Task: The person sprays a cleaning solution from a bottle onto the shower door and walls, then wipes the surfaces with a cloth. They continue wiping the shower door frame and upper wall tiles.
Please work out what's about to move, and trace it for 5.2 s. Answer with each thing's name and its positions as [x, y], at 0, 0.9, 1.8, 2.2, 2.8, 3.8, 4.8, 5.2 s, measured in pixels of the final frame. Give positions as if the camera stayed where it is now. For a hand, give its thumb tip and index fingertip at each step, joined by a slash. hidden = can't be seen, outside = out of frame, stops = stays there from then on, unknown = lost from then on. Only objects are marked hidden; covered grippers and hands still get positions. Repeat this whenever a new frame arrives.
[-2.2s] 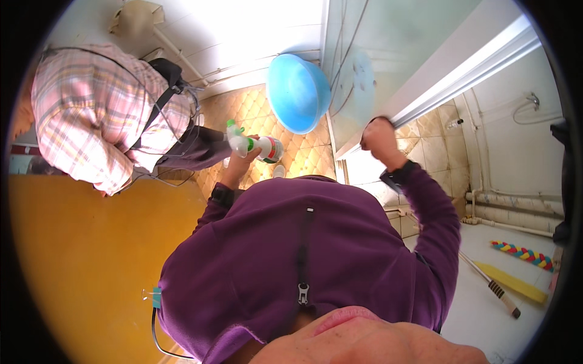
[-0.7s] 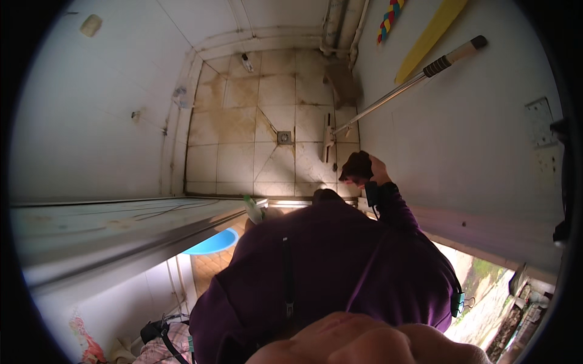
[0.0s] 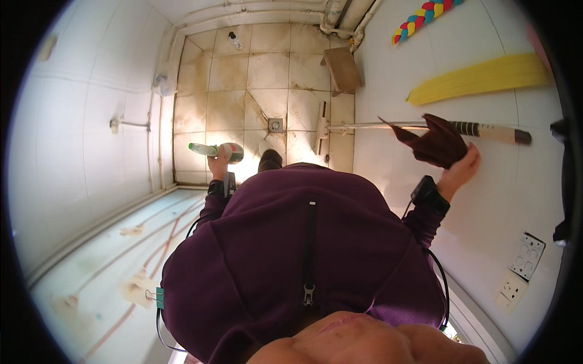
white and green spray bottle: [221, 152] [238, 34] [276, 8] [289, 26] [300, 32] [279, 29] [238, 27] [204, 34]
dark brown cloth: [435, 143] [373, 56] [267, 3] [254, 27] [227, 87] [224, 83] stops
left hand: [219, 145]/[214, 144] [244, 37]/[241, 31] [274, 16]/[276, 11] [254, 38]/[252, 33] [222, 99]/[225, 92] [219, 91]/[221, 88] [223, 89]/[223, 88] [221, 86]/[220, 87]
right hand: [473, 147]/[468, 141] [393, 42]/[393, 44] [261, 7]/[273, 2] [288, 19]/[290, 16] [301, 21]/[303, 24] [281, 17]/[283, 21] [231, 26]/[236, 26] [197, 33]/[202, 33]

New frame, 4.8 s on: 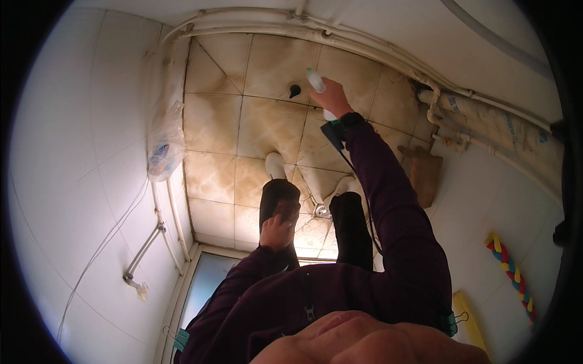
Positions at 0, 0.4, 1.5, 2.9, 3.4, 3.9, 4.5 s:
white and green spray bottle: [322, 94] [244, 88] [260, 107] [339, 135] [397, 157] [422, 170] [371, 203]
dark brown cloth: [286, 212] [283, 212] [283, 211] [285, 210] [292, 211] [299, 209] [300, 208]
right hand: [309, 89]/[315, 85] [230, 85]/[240, 80] [251, 79]/[257, 81] [337, 112]/[337, 112] [414, 141]/[411, 144] [437, 158]/[434, 159] [385, 187]/[380, 189]

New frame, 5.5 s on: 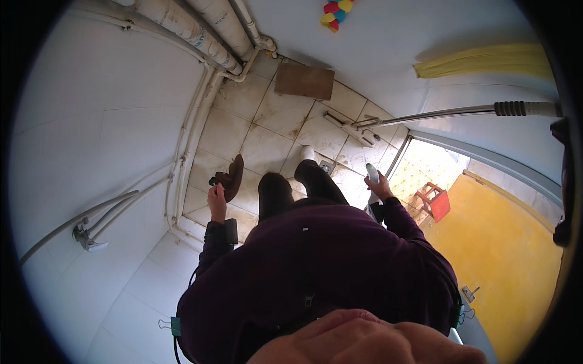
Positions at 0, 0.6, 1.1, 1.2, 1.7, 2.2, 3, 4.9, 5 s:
white and green spray bottle: [373, 180] [389, 173] [377, 143] [374, 130] [339, 87] [271, 47] outside [242, 94] [241, 93]
dark brown cloth: [230, 179] [241, 173] [229, 212] [228, 214] [233, 228] [222, 226] [194, 185] [153, 208] [150, 214]
left hand: [219, 184]/[222, 190] [218, 175]/[225, 179] [208, 214]/[215, 217] [208, 219]/[214, 222] [213, 235]/[221, 239] [203, 237]/[212, 239] [183, 194]/[188, 194] [149, 220]/[149, 202] [145, 226]/[146, 206]
right hand: [364, 179]/[368, 174] [381, 174]/[384, 166] [370, 131]/[373, 125] [368, 116]/[372, 113] [332, 85]/[340, 78] [265, 50]/[274, 41] outside [226, 97]/[229, 75] [227, 97]/[230, 74]

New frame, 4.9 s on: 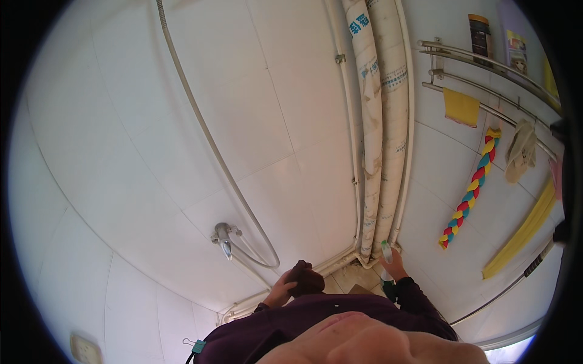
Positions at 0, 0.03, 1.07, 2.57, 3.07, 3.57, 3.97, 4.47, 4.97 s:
white and green spray bottle: [387, 264] [387, 263] [534, 268] hidden hidden hidden hidden hidden hidden
dark brown cloth: [305, 278] [304, 278] [328, 271] [337, 271] [335, 272] [315, 215] [227, 65] [272, 69] [270, 60]
left hand: [297, 280]/[303, 274] [296, 279]/[304, 273] [326, 254]/[335, 258] [330, 263]/[330, 255] [322, 260]/[323, 253] [284, 192]/[285, 183] [253, 47]/[246, 30] [260, 24]/[257, 18] [272, 29]/[265, 23]
right hand: [380, 260]/[386, 250] [380, 261]/[386, 250] [546, 267]/[549, 259] unknown

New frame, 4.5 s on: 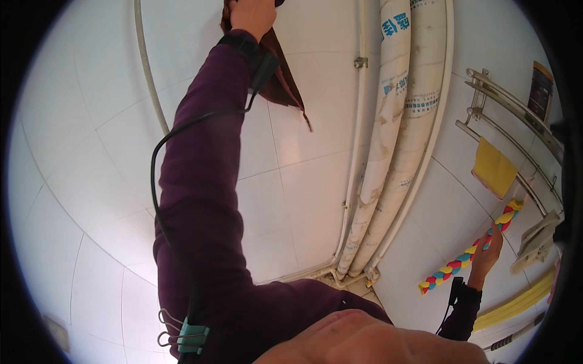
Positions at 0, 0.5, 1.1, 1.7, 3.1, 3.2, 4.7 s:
dark brown cloth: [271, 59] [271, 48] [214, 47] [304, 1] [242, 116] [253, 123] [250, 315]
left hand: [265, 0]/outside [281, 9]/outside [229, 25]/[208, 16] outside [235, 90]/[222, 72] [256, 115]/[248, 99] [249, 313]/[240, 303]
right hand: [488, 234]/[494, 224] [501, 235]/[507, 226] [512, 238]/[521, 232] [516, 239]/[526, 237] [510, 230]/[519, 225] [510, 229]/[519, 224] [503, 223]/[512, 213]

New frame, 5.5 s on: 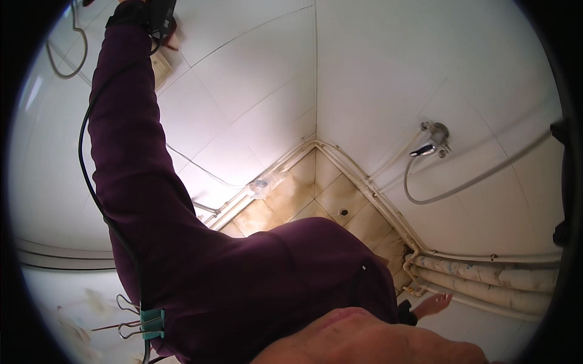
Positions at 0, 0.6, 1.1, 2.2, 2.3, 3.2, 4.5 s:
dark brown cloth: [307, 139] [251, 85] [199, 84] [366, 46] [369, 88] [509, 123] [451, 78]
right hand: [443, 296]/[451, 294] [421, 241]/[424, 235] [410, 232]/[412, 226] [396, 284]/[399, 281] [389, 291]/[392, 289] [497, 124]/[515, 116] [445, 79]/[442, 69]

